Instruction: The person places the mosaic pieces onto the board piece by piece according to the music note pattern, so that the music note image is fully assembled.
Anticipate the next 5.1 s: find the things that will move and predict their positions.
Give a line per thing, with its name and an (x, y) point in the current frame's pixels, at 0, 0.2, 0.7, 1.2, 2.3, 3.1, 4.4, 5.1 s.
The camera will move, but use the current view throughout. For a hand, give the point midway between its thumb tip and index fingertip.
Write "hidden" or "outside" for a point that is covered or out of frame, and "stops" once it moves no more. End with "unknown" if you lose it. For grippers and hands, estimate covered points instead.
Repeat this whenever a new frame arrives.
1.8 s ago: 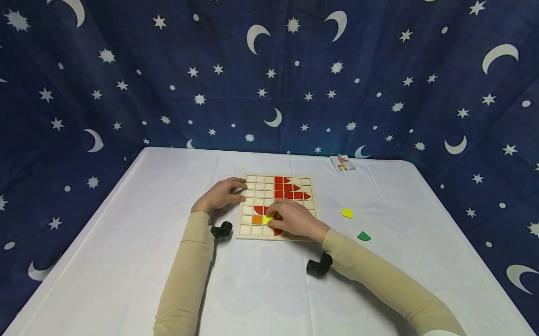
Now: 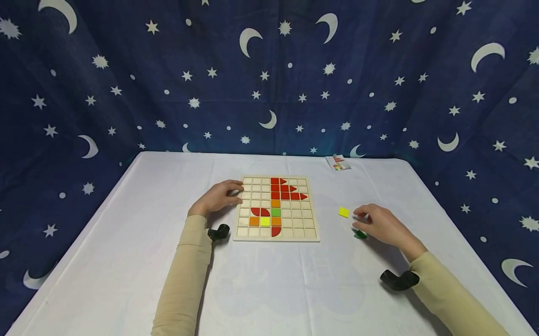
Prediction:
yellow square mosaic tile: (344, 213) (344, 213) (341, 216) (316, 215) (264, 231) stops
green quarter-circle mosaic tile: (360, 235) (360, 235) (360, 235) (360, 235) (360, 235) (360, 235) (352, 232) (342, 230)
right hand: (357, 221) (353, 218) (347, 218) (322, 217) (268, 234) (301, 228) (356, 234) (348, 233)

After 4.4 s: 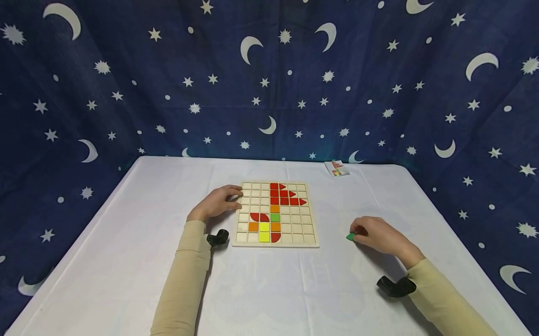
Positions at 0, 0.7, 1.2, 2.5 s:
green quarter-circle mosaic tile: (351, 237) (341, 235) (334, 232) (252, 235)
right hand: (356, 239) (347, 238) (338, 235) (254, 238)

